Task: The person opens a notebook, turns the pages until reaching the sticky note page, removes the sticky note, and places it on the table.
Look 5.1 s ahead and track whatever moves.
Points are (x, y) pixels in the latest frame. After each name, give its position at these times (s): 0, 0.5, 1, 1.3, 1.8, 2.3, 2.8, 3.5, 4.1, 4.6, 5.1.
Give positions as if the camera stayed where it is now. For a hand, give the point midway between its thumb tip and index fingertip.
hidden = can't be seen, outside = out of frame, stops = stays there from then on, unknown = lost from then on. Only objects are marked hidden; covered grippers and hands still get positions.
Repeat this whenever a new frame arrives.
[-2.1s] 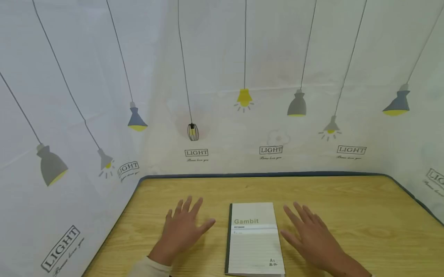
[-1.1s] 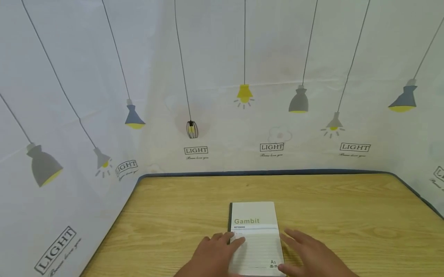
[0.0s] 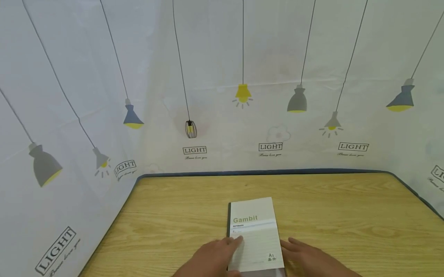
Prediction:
white Gambit lined notebook: (255, 236) (254, 235) (254, 236) (254, 238) (251, 238) (244, 238) (234, 237) (229, 235) stops
left hand: (243, 252) (243, 250) (244, 236) (243, 228) (231, 229) (218, 226) (221, 235) (236, 250) stops
right hand: (272, 255) (274, 267) (276, 265) (275, 267) (275, 268) (275, 269) (275, 268) (273, 267) (275, 266) (275, 265) (277, 262)

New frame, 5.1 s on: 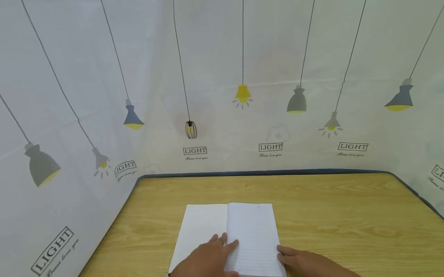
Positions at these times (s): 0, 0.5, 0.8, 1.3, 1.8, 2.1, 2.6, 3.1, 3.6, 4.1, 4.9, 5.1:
left hand: (238, 253) (238, 251) (238, 251) (238, 252) (240, 246) (240, 240) (229, 231) (204, 229) (187, 239) (181, 247) (179, 250) (179, 251)

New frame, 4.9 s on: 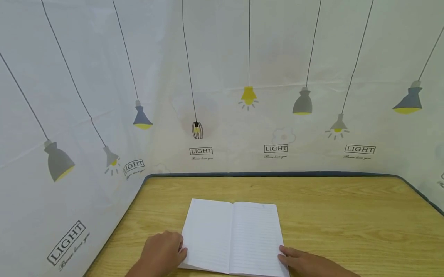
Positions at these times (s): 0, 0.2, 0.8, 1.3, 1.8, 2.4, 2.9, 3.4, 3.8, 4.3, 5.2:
left hand: (184, 247) (184, 248) (184, 249) (183, 250) (204, 239) (236, 238) (244, 248) (245, 252) (245, 253) (244, 252) (243, 249)

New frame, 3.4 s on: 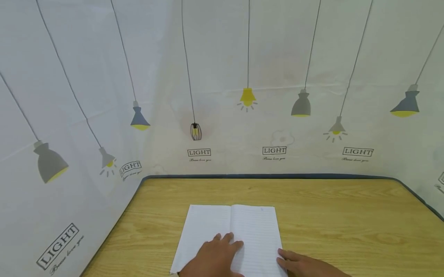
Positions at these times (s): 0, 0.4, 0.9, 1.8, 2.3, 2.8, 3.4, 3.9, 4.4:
left hand: (243, 256) (243, 257) (243, 256) (241, 253) (240, 252) (241, 251) (244, 243) (238, 235) (231, 229)

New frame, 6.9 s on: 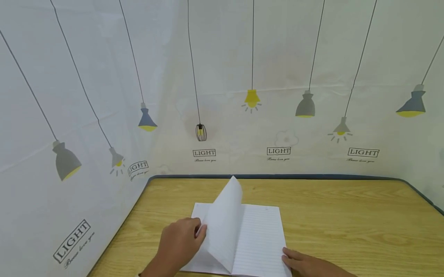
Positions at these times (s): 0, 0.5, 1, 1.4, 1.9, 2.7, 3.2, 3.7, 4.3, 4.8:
left hand: (202, 228) (196, 232) (192, 237) (190, 241) (188, 245) (188, 249) (188, 251) (187, 252) (199, 234) (236, 236)

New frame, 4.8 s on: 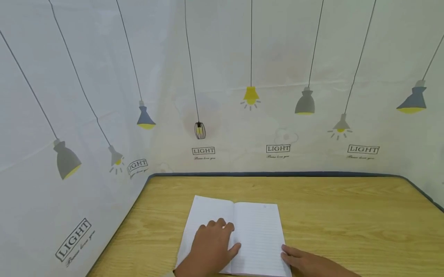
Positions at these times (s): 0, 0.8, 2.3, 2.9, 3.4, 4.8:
left hand: (235, 234) (252, 253) (251, 253) (250, 252) (251, 245) (223, 220)

